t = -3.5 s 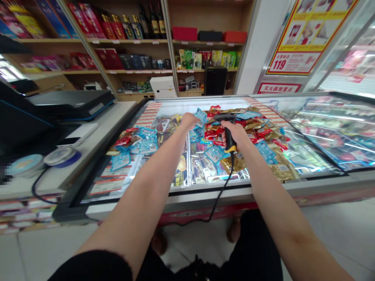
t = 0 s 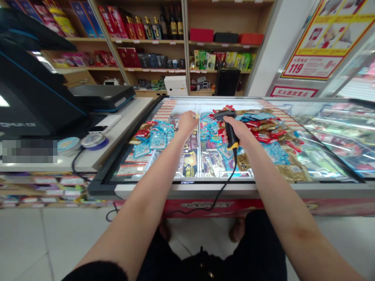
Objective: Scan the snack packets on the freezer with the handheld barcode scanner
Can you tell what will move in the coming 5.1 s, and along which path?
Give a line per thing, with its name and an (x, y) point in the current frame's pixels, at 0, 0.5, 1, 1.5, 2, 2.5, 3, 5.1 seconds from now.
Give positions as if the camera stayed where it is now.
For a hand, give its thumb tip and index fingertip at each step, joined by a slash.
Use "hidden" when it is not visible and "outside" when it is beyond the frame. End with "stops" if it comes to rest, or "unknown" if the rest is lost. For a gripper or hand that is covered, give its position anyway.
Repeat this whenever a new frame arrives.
black and yellow barcode scanner: (229, 124) (240, 124) (232, 126) (225, 128) (226, 129) (217, 128) (184, 131) (242, 121)
light blue snack packet: (204, 119) (204, 117) (204, 116) (201, 119) (203, 120) (195, 121) (161, 130) (164, 127)
right hand: (224, 119)/(223, 124) (237, 119)/(236, 124) (226, 122)/(228, 127) (219, 129)/(222, 134) (221, 129)/(224, 135) (209, 127)/(213, 132) (177, 131)/(182, 136) (238, 114)/(238, 120)

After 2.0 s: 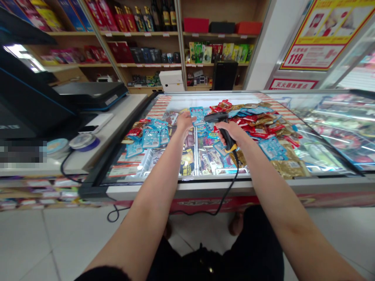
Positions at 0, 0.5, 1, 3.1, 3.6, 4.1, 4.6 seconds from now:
black and yellow barcode scanner: (221, 126) (211, 125) (177, 129) (238, 117) (217, 117) stops
light blue snack packet: (197, 116) (189, 117) (154, 128) (156, 125) stops
light blue snack packet: hidden hidden hidden (211, 115) (201, 114) stops
left hand: (198, 117)/(196, 114) (192, 119)/(189, 115) (151, 128)/(144, 117) (212, 115)/(203, 115) (199, 119)/(191, 118) stops
right hand: (216, 126)/(219, 132) (203, 124)/(208, 129) (170, 129)/(175, 134) (233, 110)/(234, 115) (214, 110)/(213, 116) (215, 111)/(214, 118) (216, 112)/(215, 118)

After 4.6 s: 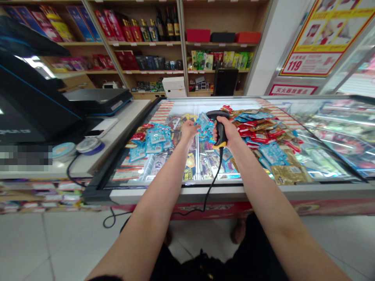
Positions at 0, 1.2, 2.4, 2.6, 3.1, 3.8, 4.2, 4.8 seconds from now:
black and yellow barcode scanner: (220, 124) (182, 133) (240, 126) (240, 126) (226, 120) (218, 122) stops
light blue snack packet: (203, 121) (157, 129) stops
red snack packet: hidden hidden (221, 122) (220, 122) (208, 119) (201, 117) (201, 119) hidden
left hand: (201, 126)/(193, 126) (155, 132)/(152, 127) (225, 125)/(220, 129) (221, 127)/(219, 129) (199, 120)/(199, 120) (195, 120)/(196, 121) (196, 121)/(196, 122) unknown
right hand: (217, 118)/(217, 124) (176, 131)/(178, 135) (234, 122)/(235, 126) (236, 121)/(236, 125) (220, 116)/(221, 120) (212, 120)/(214, 124) stops

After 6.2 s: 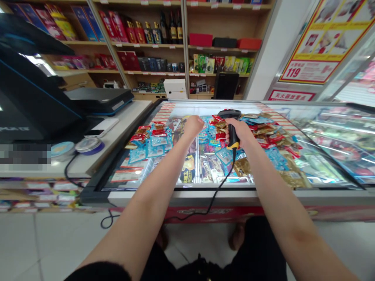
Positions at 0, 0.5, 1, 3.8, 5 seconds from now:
black and yellow barcode scanner: (231, 124) (244, 125) (232, 122) (225, 126) (243, 125)
gold snack packet: hidden (224, 122) (209, 120) (191, 121) (149, 129)
right hand: (226, 121)/(227, 124) (238, 122)/(240, 126) (225, 119)/(228, 124) (221, 125)/(221, 128) (236, 122)/(237, 125)

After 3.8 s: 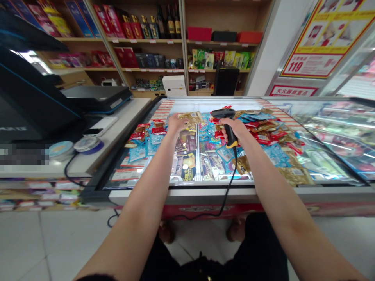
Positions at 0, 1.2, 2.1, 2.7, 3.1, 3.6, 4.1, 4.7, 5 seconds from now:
black and yellow barcode scanner: (226, 123) (244, 122) (231, 124) (218, 127) (217, 128) (217, 129) (218, 129) (214, 126) (192, 124)
gold snack packet: (190, 119) (148, 127) (148, 127) (148, 127) (148, 127) (148, 127) (148, 127) (148, 127) hidden
gold snack packet: hidden (227, 123) (206, 120) (196, 119) (197, 119) (197, 119) (198, 119) (190, 118) (162, 120)
left hand: (191, 119)/(186, 115) (221, 123)/(217, 127) (201, 119)/(197, 119) (193, 122)/(188, 120) (193, 122)/(188, 120) (194, 122)/(188, 121) (194, 122)/(189, 121) (187, 122)/(183, 120) (157, 122)/(154, 119)
right hand: (221, 122)/(222, 125) (237, 118)/(238, 122) (224, 122)/(229, 129) (212, 132)/(219, 135) (213, 133)/(220, 138) (213, 133)/(221, 139) (213, 134)/(221, 142) (207, 127)/(212, 131) (186, 123)/(190, 126)

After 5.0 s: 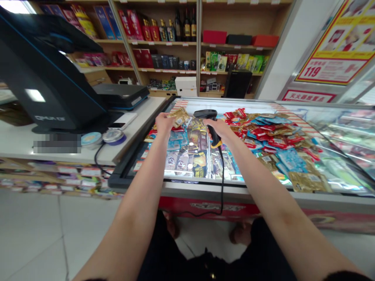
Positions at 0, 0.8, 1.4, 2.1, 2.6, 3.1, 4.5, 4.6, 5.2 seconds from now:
black and yellow barcode scanner: (210, 123) (243, 123) (255, 123) (230, 121) (230, 124) (229, 125) (228, 126) (227, 125) (215, 129)
gold snack packet: (179, 118) (171, 121) (171, 121) (171, 121) (171, 121) (171, 121) (171, 121) (171, 121) hidden
light blue snack packet: hidden (218, 122) (223, 122) (209, 120) hidden hidden (206, 119) (197, 116) (172, 124)
left hand: (174, 120)/(172, 116) (212, 126)/(211, 123) (230, 134)/(225, 127) (207, 125)/(205, 123) unknown
right hand: (203, 121)/(207, 125) (237, 119)/(239, 123) (251, 118)/(252, 122) (226, 116)/(227, 121) (225, 119)/(227, 128) (224, 120)/(227, 128) (224, 119)/(226, 126) (222, 118)/(224, 126) (209, 125)/(212, 131)

